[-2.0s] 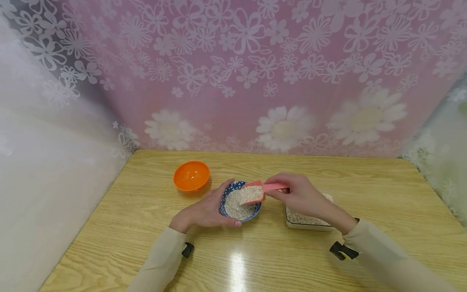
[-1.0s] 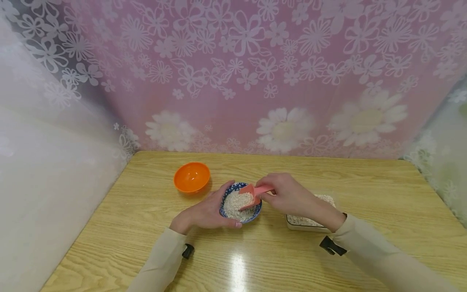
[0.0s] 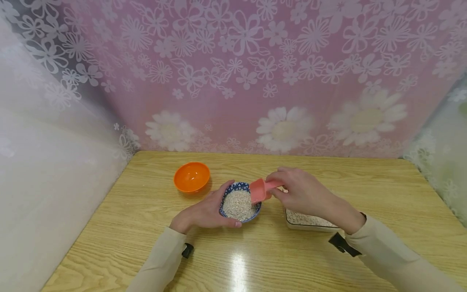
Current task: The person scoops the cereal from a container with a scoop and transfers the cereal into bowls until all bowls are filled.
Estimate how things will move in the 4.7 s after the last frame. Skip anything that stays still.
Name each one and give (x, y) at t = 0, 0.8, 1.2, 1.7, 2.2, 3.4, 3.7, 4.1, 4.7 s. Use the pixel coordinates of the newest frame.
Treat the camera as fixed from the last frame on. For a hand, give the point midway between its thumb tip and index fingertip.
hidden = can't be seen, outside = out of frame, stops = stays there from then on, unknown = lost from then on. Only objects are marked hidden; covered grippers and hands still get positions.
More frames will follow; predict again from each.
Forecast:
pink plastic scoop: (263, 189) (281, 188) (299, 192) (314, 194) (328, 202) (340, 200) (334, 200) (328, 204) (323, 208)
right hand: (272, 190) (294, 189) (315, 192) (329, 195) (342, 200) (349, 199) (342, 198) (338, 204) (334, 208)

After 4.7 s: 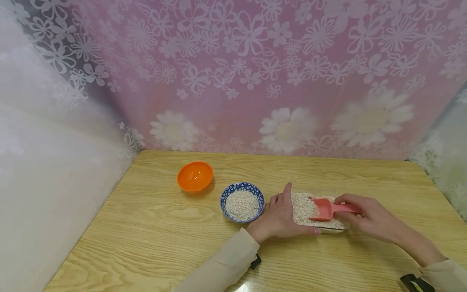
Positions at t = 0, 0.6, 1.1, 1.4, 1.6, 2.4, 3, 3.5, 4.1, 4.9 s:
pink plastic scoop: (327, 209) (333, 204) (340, 194) (338, 192) (335, 190) (315, 186) (293, 186) (274, 187) (259, 188) (253, 191)
left hand: (309, 203) (309, 203) (309, 203) (312, 198) (309, 195) (257, 191) (246, 199) stops
right hand: (337, 210) (349, 205) (357, 198) (354, 196) (352, 195) (332, 191) (310, 190) (289, 189) (270, 186) (264, 190)

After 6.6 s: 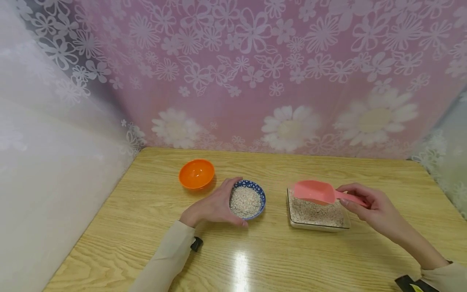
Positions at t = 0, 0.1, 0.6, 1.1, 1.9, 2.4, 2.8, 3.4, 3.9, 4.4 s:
pink plastic scoop: (324, 193) (329, 197) (335, 202) (334, 205) (332, 209) (332, 209) (332, 210) (332, 210) (333, 208) (339, 205)
blue and white patterned bowl: (245, 200) (246, 199) (251, 180) (254, 162) (251, 164) stops
orange plastic bowl: (197, 174) (197, 174) (197, 174) (197, 174) (197, 174) (197, 174) (197, 174) (198, 174) (204, 175) (224, 187)
left hand: (249, 199) (249, 198) (255, 179) (259, 160) (253, 156) (217, 163) (206, 172) (203, 172) (210, 173) (229, 186)
right hand: (342, 197) (347, 201) (352, 206) (352, 207) (349, 211) (349, 211) (348, 211) (348, 211) (351, 208) (354, 205)

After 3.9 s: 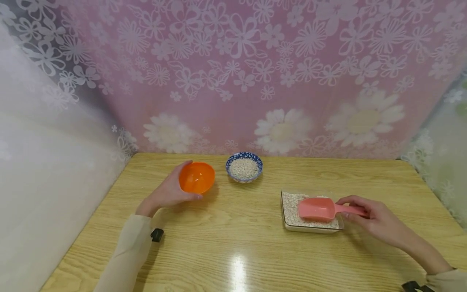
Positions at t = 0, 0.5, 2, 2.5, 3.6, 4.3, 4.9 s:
pink plastic scoop: (326, 209) (331, 206) (333, 199) (337, 198) (331, 201) (322, 205) (315, 207)
orange plastic bowl: (197, 179) (217, 191) (234, 205) stops
left hand: (203, 178) (222, 190) (250, 191) (299, 209) (303, 206) stops
right hand: (343, 209) (346, 206) (345, 199) (346, 199) (339, 200) (331, 206) (324, 208)

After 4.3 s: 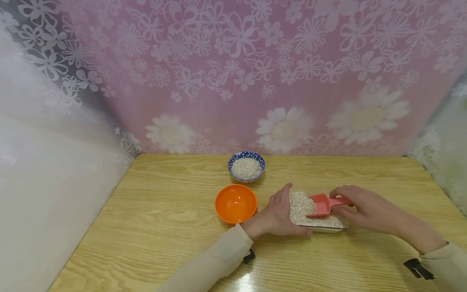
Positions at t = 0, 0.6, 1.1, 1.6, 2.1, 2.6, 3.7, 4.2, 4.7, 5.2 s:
pink plastic scoop: (325, 204) (318, 207) (320, 206) (328, 202) (331, 196) (328, 196) (298, 192) (278, 192) (260, 195) (251, 196)
left hand: (307, 206) (307, 205) (308, 205) (307, 206) (302, 197) (259, 195) (241, 202) stops
right hand: (334, 205) (327, 207) (331, 207) (344, 204) (346, 200) (343, 200) (314, 196) (293, 196) (273, 196) (262, 194)

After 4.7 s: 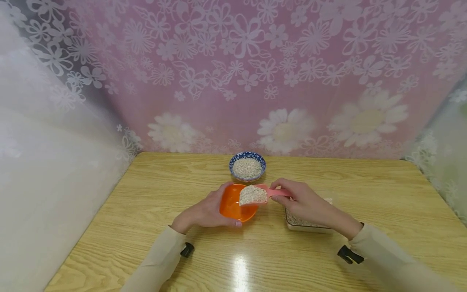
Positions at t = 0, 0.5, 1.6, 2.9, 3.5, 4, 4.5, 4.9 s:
pink plastic scoop: (261, 194) (253, 195) (255, 192) (316, 200) (317, 211) (335, 205) (346, 207) (334, 210)
left hand: (245, 202) (245, 202) (243, 200) (268, 198) (291, 198) (304, 207) stops
right hand: (275, 196) (264, 193) (268, 192) (331, 203) (332, 209) (347, 203) (352, 202) (342, 209)

